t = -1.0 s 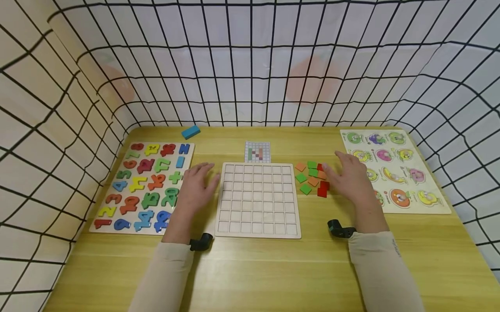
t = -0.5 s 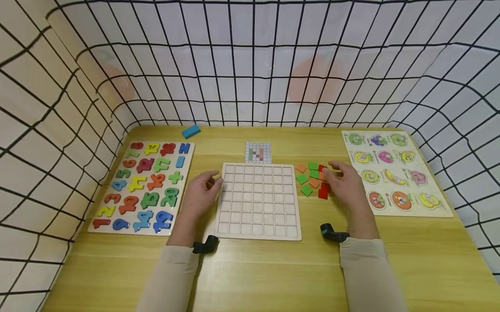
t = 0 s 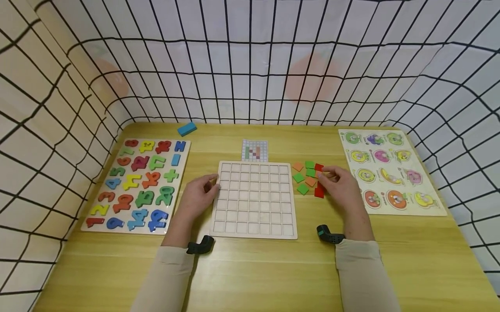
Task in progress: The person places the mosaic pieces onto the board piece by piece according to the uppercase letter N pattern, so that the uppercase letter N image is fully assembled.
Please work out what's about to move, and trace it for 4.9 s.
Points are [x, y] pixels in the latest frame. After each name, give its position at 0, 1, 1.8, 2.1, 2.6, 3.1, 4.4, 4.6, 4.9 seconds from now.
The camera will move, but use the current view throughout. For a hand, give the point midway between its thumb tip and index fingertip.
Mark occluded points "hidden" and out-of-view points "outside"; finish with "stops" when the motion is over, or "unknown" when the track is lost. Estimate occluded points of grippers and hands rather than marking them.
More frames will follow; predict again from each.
orange square tile: [310, 181] [310, 181] [310, 180] [311, 180] [307, 176] [290, 180] [265, 185] stops
right hand: [322, 172] [315, 183] [316, 182] [316, 181] [311, 179] [294, 182] [269, 185] stops

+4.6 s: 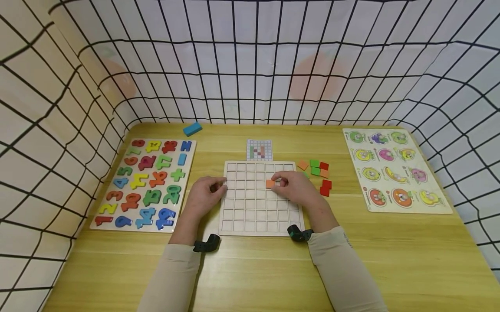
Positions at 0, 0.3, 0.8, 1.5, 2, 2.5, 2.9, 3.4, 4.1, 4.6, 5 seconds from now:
right hand: [274, 184] [275, 184] [275, 183] [301, 170] [326, 168] [333, 170] [333, 173] [329, 177] [324, 177] stops

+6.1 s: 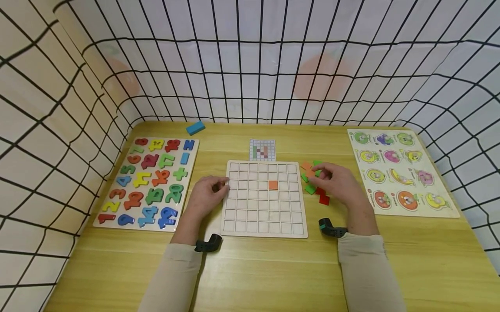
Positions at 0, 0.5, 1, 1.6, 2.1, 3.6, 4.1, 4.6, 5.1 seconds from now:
orange square tile: [310, 173] [291, 180] [278, 190] [274, 194] stops
right hand: [313, 176] [294, 182] [282, 192] [277, 196] [277, 196] [305, 167] [310, 164] stops

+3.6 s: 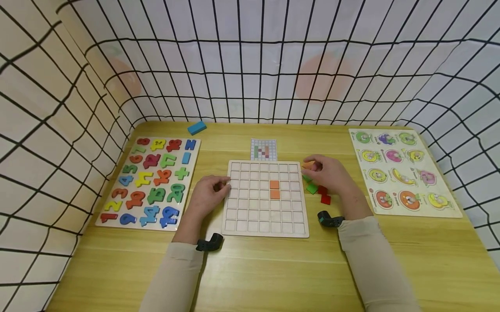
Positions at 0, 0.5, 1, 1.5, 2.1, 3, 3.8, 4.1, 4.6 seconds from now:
orange square tile: [309, 165] [307, 164] [308, 165] [308, 163] [308, 162] [309, 166] [297, 180] [290, 190] [278, 204]
right hand: [306, 167] [312, 164] [313, 167] [313, 165] [312, 164] [313, 167] [301, 183] [294, 193] [282, 206]

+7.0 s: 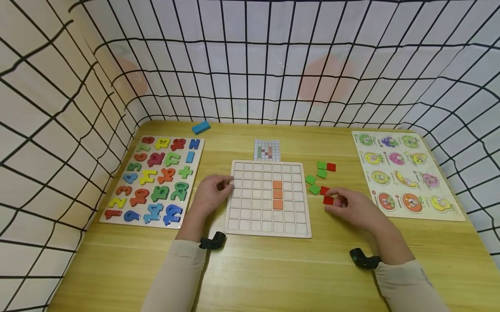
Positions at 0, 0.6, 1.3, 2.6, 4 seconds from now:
red square tile: [328, 200] [328, 200] [328, 200] [314, 205] [278, 215]
right hand: [328, 203] [333, 201] [332, 202] [319, 207] [284, 219]

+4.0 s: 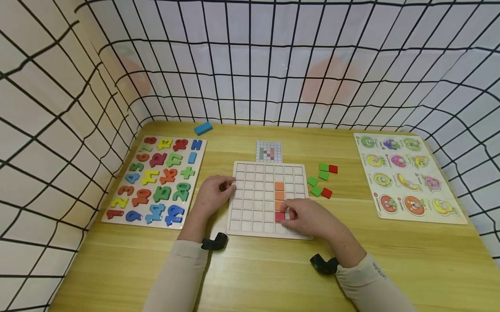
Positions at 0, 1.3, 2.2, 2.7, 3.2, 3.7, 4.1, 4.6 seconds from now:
red square tile: [327, 193] [327, 193] [327, 193] [327, 193] [327, 193] [327, 192] [318, 192] [303, 196]
right hand: [286, 220] [309, 194] [330, 189] [329, 193] [330, 194] [330, 194] [321, 194] [306, 198]

